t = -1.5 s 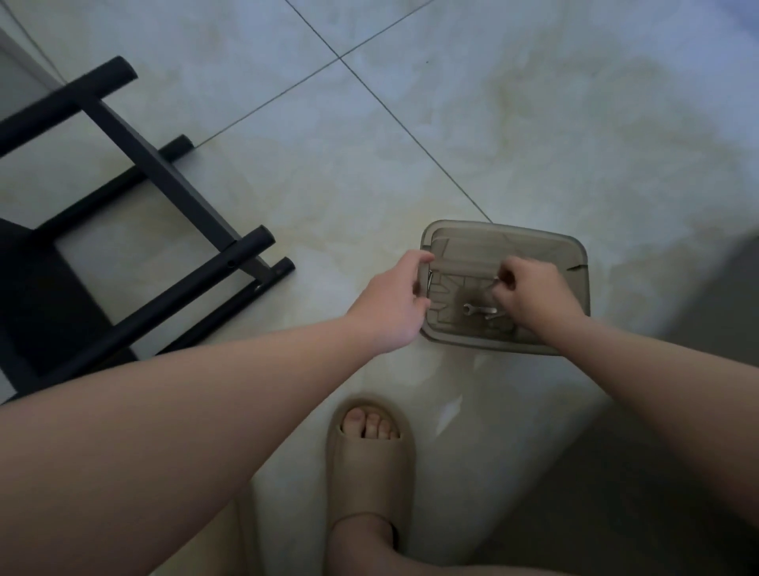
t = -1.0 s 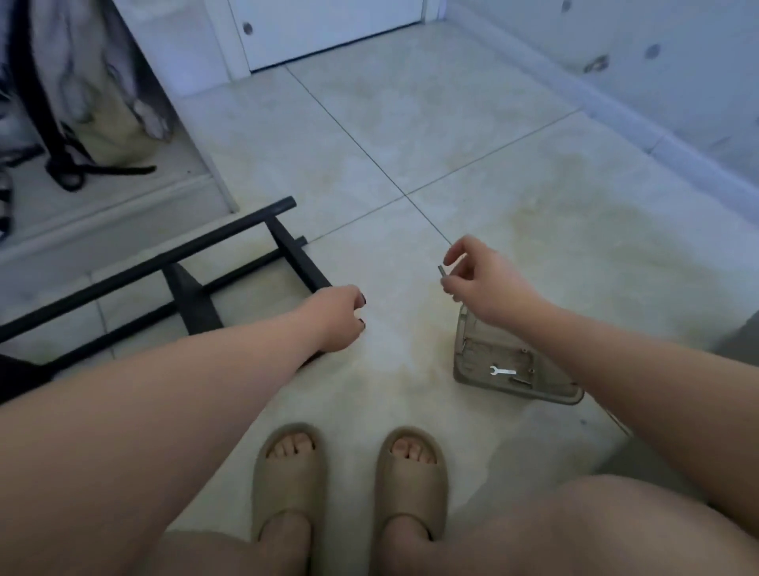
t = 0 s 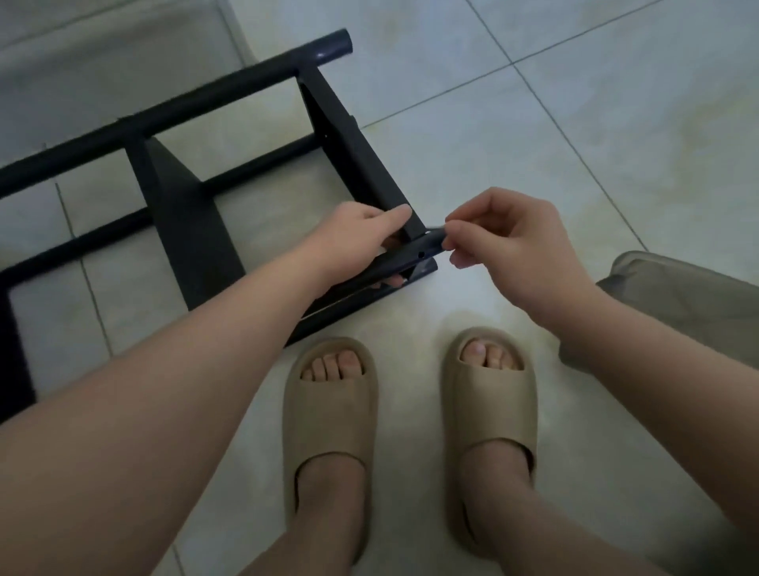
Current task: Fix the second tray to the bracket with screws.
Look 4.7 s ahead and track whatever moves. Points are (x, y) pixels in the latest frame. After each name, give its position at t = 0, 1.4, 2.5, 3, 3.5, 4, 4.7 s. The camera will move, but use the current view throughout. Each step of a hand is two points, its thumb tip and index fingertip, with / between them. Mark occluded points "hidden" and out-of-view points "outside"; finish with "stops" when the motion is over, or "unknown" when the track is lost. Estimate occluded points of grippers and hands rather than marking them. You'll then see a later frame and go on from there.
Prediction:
silver screw: (435, 230) (432, 261) (429, 273) (422, 268) (420, 267) (422, 269) (440, 257)
left hand: (407, 208)/(406, 242) (418, 231)/(408, 256) (413, 237)/(406, 260) stops
right hand: (455, 232)/(453, 235) (449, 266)/(448, 264) (443, 283)/(441, 281) (426, 279)/(428, 280) (427, 274)/(431, 277) (426, 277)/(434, 280) (429, 270)/(433, 276)

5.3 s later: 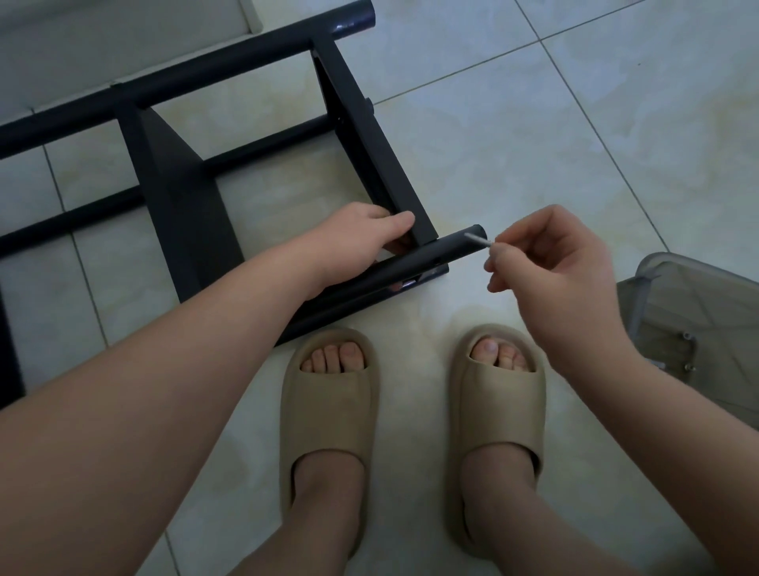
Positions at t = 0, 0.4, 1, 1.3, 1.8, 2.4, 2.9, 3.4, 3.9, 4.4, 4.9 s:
black metal rack with trays: (184, 204) (184, 206) (184, 202) (184, 199) (184, 204) (191, 209) (184, 209) (45, 142) (151, 281) (37, 129) (9, 92)
silver screw: (479, 240) (500, 201) (471, 198) (471, 201) (472, 210) (472, 210) (477, 210) (564, 6) outside outside (505, 76)
left hand: (412, 213)/(411, 243) (425, 221)/(417, 252) (434, 200)/(422, 236) (429, 207)/(421, 238) (441, 217)/(420, 228) (438, 226)/(410, 225) (390, 321)/(362, 298) (339, 160)/(294, 120) (279, 33)/(265, 57) outside (474, 55)/(421, 122)
right hand: (501, 254)/(504, 250) (489, 239)/(477, 227) (464, 255)/(469, 229) (464, 252)/(474, 234) (461, 264)/(471, 244) (464, 265)/(472, 244) (462, 265)/(471, 243) (521, 107)/(529, 70) outside outside (531, 84)/(512, 73)

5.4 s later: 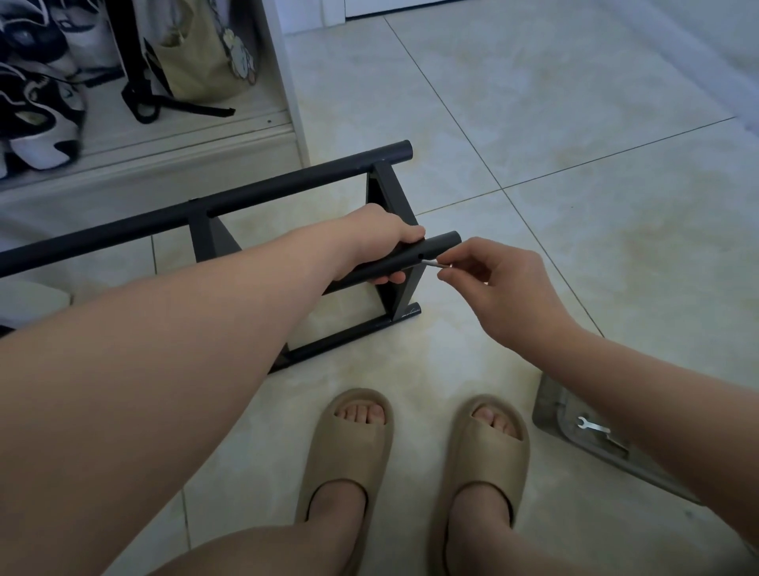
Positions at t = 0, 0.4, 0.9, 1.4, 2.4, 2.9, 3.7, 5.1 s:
black metal rack with trays: (213, 241) (217, 242) (218, 245) (218, 248) (216, 244) (217, 244) (214, 248) (397, 284)
silver screw: (434, 264) (430, 265) hidden hidden (424, 261) (422, 258) hidden (414, 266)
left hand: (421, 231)/(413, 252) (418, 231)/(415, 251) (415, 230)/(415, 255) (417, 232)/(414, 257) (415, 229)/(411, 249) (416, 227)/(412, 248) (411, 233)/(406, 252) (558, 385)/(548, 364)
right hand: (445, 271)/(440, 266) (436, 275)/(437, 268) (416, 269)/(430, 272) (421, 271)/(430, 278) (434, 259)/(434, 267) (429, 260)/(427, 281) (420, 253)/(432, 273) (610, 430)/(594, 387)

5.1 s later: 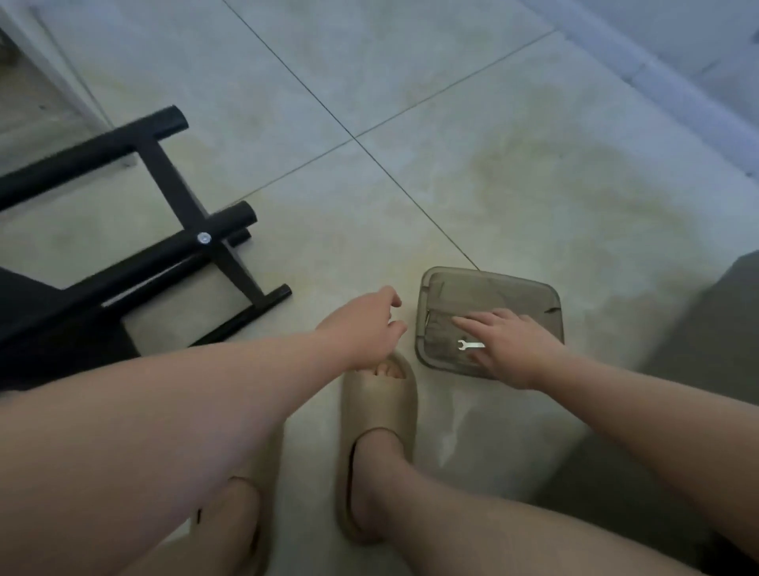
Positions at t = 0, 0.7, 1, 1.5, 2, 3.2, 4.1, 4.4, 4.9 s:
black metal rack with trays: (59, 309) (59, 309) (59, 309) (59, 309) (59, 309) outside outside outside outside
silver screw: (204, 239) (204, 239) (204, 239) (204, 239) (204, 239) (220, 237) (286, 572) outside outside
smoky transparent plastic box: (489, 323) (492, 331) (493, 330) (495, 334) (492, 335) (487, 348) stops
left hand: (403, 319)/(398, 302) (417, 331)/(426, 334) (418, 331)/(427, 335) (423, 331)/(433, 333) (412, 342)/(420, 353) (142, 268)/(123, 276) outside outside outside
right hand: (467, 346)/(451, 311) (441, 334)/(430, 310) (434, 341)/(425, 331) (421, 344)/(423, 335) (441, 327)/(441, 319) (214, 246)/(223, 197) outside outside outside/(291, 536)

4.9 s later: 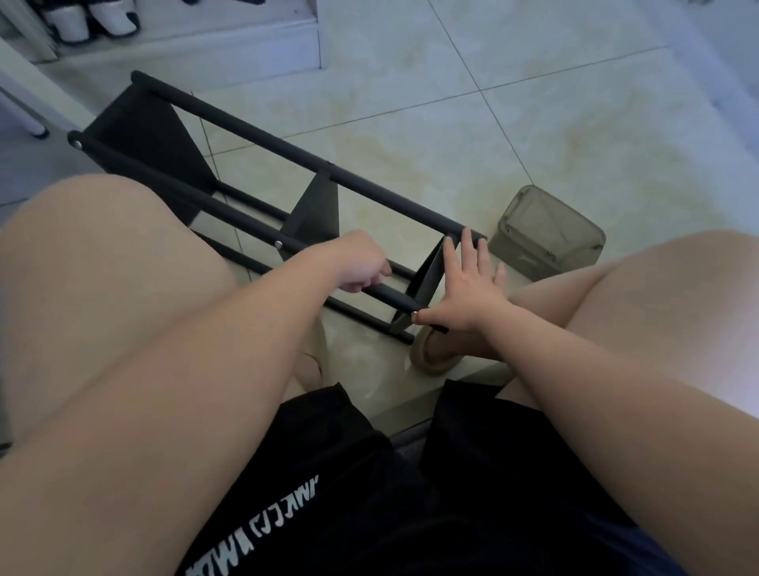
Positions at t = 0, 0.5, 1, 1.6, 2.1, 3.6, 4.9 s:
black metal rack with trays: (308, 217) (310, 213) (312, 203) (318, 204) (317, 203) stops
left hand: (377, 266)/(382, 279) (397, 263)/(414, 263) (402, 254)/(405, 256) (411, 287)/(416, 290) (411, 291)/(415, 294) (410, 291)/(414, 299) (412, 290)/(416, 300)
right hand: (407, 317)/(451, 237) (409, 313)/(450, 233) (408, 308)/(446, 224) (405, 304)/(445, 219) (403, 302)/(444, 218) stops

